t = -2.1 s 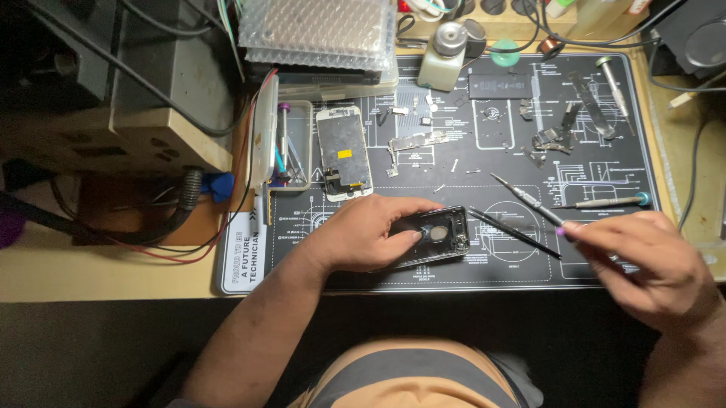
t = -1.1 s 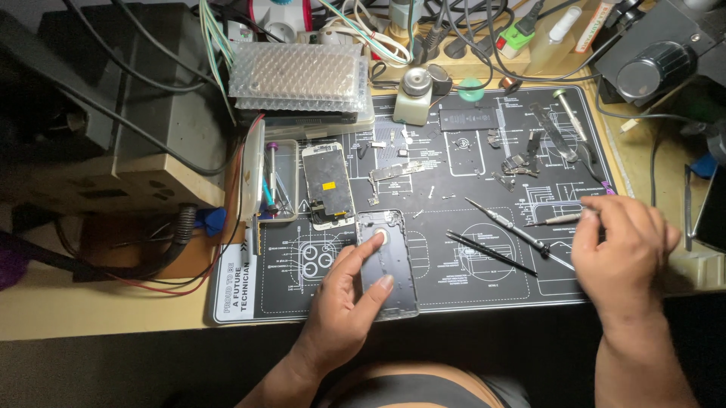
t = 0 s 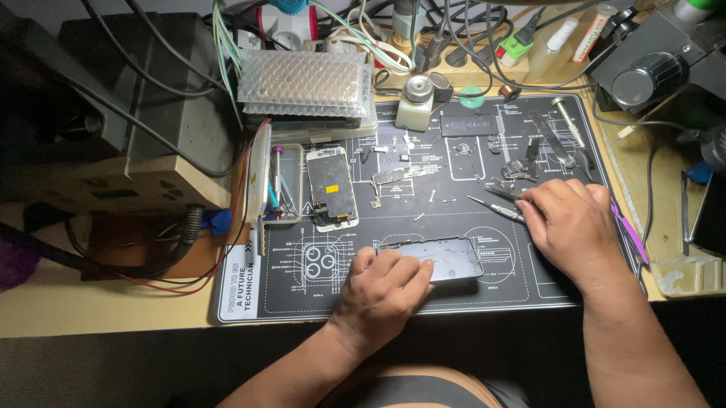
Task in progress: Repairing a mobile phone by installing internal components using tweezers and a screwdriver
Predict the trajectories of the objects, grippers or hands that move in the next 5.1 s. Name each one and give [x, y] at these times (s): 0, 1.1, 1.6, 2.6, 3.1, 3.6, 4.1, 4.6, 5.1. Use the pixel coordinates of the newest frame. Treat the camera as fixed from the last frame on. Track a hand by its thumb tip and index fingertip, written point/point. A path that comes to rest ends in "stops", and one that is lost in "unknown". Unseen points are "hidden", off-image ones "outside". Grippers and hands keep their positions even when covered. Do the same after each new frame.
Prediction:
silver precision screwdriver: [506, 212] [507, 220] [496, 225] [517, 221] [494, 222] [476, 216] stops
black tweezers: [508, 196] [512, 197] [512, 197] [512, 197] [512, 197] [499, 199] [496, 202] [494, 202] [471, 196]
left hand: [432, 277]/[429, 264] [401, 282]/[392, 210] [404, 284]/[395, 211] [399, 283]/[397, 222] stops
right hand: [521, 205]/[527, 205] [523, 239]/[511, 213] [491, 233]/[483, 211] [497, 218]/[498, 213] [511, 243]/[494, 225] [509, 203]/[516, 206] [509, 205]/[523, 211] [506, 206]/[521, 207] [491, 210]/[481, 194]

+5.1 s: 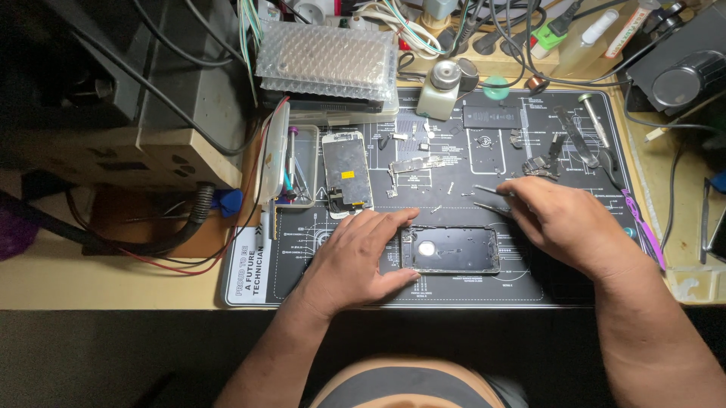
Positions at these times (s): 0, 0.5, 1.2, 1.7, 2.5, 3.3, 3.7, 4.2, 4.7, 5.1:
black phone back housing: [449, 250] [450, 251] [450, 250] [450, 250] [451, 249] [451, 252] [456, 252] [460, 251] [464, 249] [462, 265]
black tweezers: [497, 193] [497, 199] [495, 202] [495, 204] [485, 237] [485, 230] [481, 229] [491, 227] [533, 201] [510, 199]
left hand: [414, 277]/[415, 213] [414, 277]/[416, 214] [414, 278]/[415, 213] [415, 277]/[416, 214] [421, 279]/[419, 219] [411, 252]/[415, 221] [438, 238]/[432, 240] [439, 234]/[432, 237] [438, 226]/[431, 239] [436, 245]/[429, 252]
right hand: [512, 208]/[502, 191] [508, 206]/[501, 193] [507, 209]/[502, 202] [506, 210]/[502, 203] [503, 234]/[494, 237] [500, 236]/[488, 231] [494, 233]/[485, 231] [499, 232]/[490, 230] [531, 210]/[528, 202] [516, 206]/[511, 202]

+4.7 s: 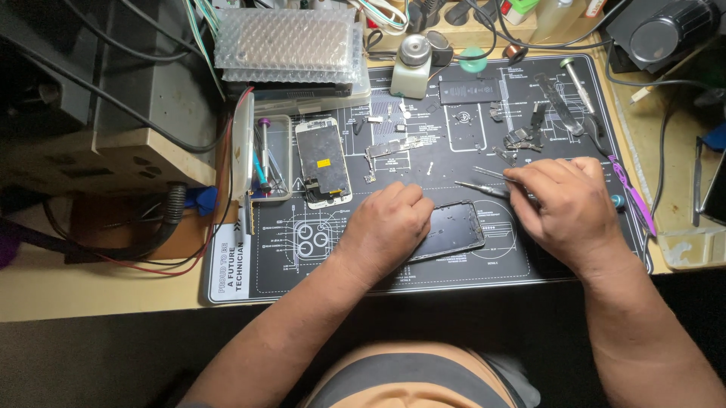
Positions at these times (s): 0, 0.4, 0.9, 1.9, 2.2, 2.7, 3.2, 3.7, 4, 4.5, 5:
black phone back housing: [445, 231] [443, 247] stops
silver precision screwdriver: [491, 190] [491, 190] [483, 188] [484, 201] [472, 210] [473, 215] [468, 217] [479, 226] [477, 252] [472, 250] [468, 249]
black tweezers: [499, 176] [481, 178] [504, 175] stops
left hand: [418, 210]/[410, 223] [417, 229]/[409, 237] [423, 230]/[411, 233] [423, 228]/[412, 231] [422, 228]/[430, 199] [422, 226]/[429, 198] [422, 227]/[432, 199] [422, 229]/[423, 219] [423, 232]/[412, 233] stops
right hand: [510, 186]/[507, 177] [496, 182]/[491, 178] [494, 199]/[499, 193] [481, 203]/[480, 195] [476, 219]/[472, 204] [478, 216]/[471, 214] [473, 225]/[466, 220] [480, 234]/[480, 221] [477, 258]/[474, 251] [471, 254]/[470, 247] [469, 254]/[469, 247]

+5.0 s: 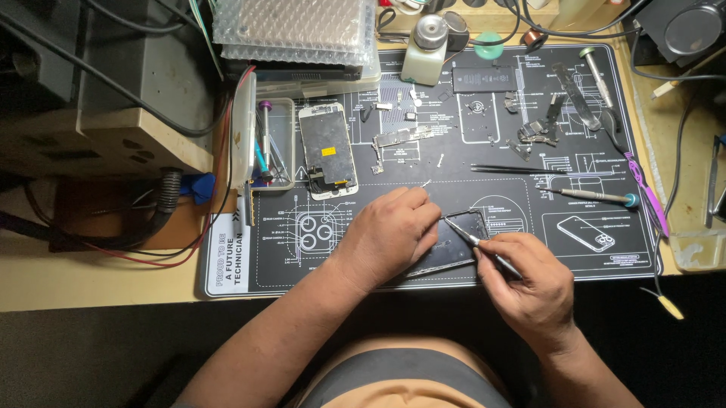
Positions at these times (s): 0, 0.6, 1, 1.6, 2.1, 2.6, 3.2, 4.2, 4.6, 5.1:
black phone back housing: [448, 244] [448, 244] [447, 238] [445, 226] [450, 223] stops
silver precision screwdriver: [483, 248] [483, 247] [480, 241] [468, 223] [475, 223] [476, 223] [472, 219] [476, 223] [474, 221] [469, 218]
left hand: [433, 226]/[421, 226] [434, 226]/[421, 225] [431, 215]/[419, 225] [430, 205]/[420, 213] [433, 198]/[429, 206] [434, 196]/[433, 199] stops
right hand: [481, 252]/[482, 245] [481, 250]/[482, 244] [478, 244]/[479, 239] [469, 231]/[470, 222] [470, 231]/[479, 217] [471, 233]/[483, 223] [483, 228]/[483, 231] [479, 237]/[484, 220] [475, 234]/[483, 210] [477, 234]/[478, 209]

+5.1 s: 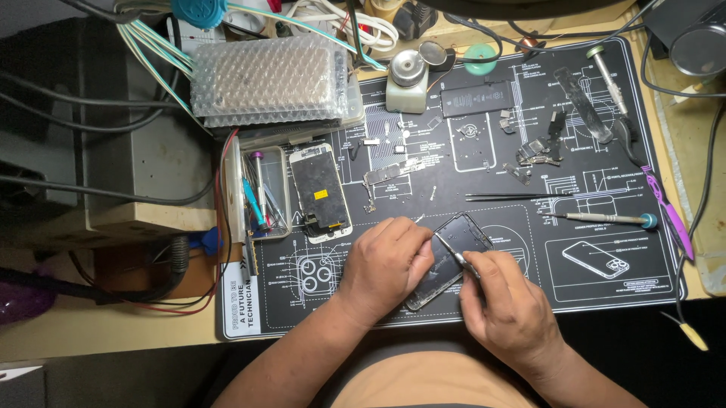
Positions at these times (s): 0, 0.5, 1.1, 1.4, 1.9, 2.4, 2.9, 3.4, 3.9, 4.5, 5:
black phone back housing: [445, 262] [444, 263] [445, 267] [442, 269] [429, 275] [429, 275] [429, 275] [429, 275] [439, 275] [449, 272] [449, 274]
silver precision screwdriver: [461, 260] [458, 258] [492, 225] [487, 226] [445, 260] [445, 253] [444, 255] [446, 257] [476, 276] [464, 281] [462, 278]
left hand: [426, 241]/[426, 241] [423, 241]/[425, 242] [430, 245]/[434, 241] [424, 240]/[431, 237] [401, 226]/[416, 234] [405, 230]/[415, 233] [407, 229]/[420, 237] [411, 232]/[420, 235] [422, 270]/[415, 250] [440, 311]/[417, 275] [442, 310]/[418, 278]
right hand: [470, 275]/[468, 252] [464, 274]/[464, 255] [492, 224]/[489, 212] [490, 225]/[485, 216] [453, 272]/[453, 259] [451, 265]/[450, 252] [452, 269]/[448, 256] [454, 268]/[452, 256] [478, 289]/[481, 271] [473, 299]/[469, 285] [472, 292]/[465, 281]

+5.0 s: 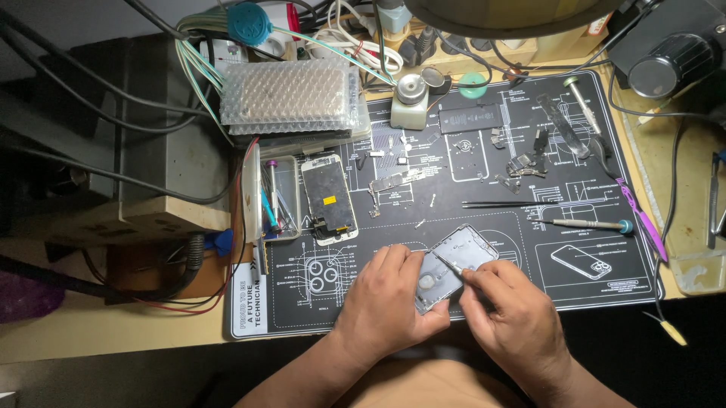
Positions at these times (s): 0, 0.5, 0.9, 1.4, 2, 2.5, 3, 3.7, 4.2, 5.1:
left hand: [443, 303]/[420, 273] [441, 303]/[419, 273] [440, 303]/[420, 265] [440, 303]/[419, 264] [441, 304]/[421, 267] [422, 245]/[425, 243] [412, 239]/[421, 245] [414, 235]/[423, 242] [414, 235]/[424, 240] [428, 272]/[419, 247]
right hand: [469, 285]/[464, 275] [469, 283]/[463, 273] [466, 286]/[463, 271] [467, 288]/[469, 279] [469, 290]/[468, 285] [460, 281]/[463, 270] [457, 279]/[458, 272] [459, 278]/[460, 267] [457, 276]/[458, 267] [476, 283]/[478, 274]

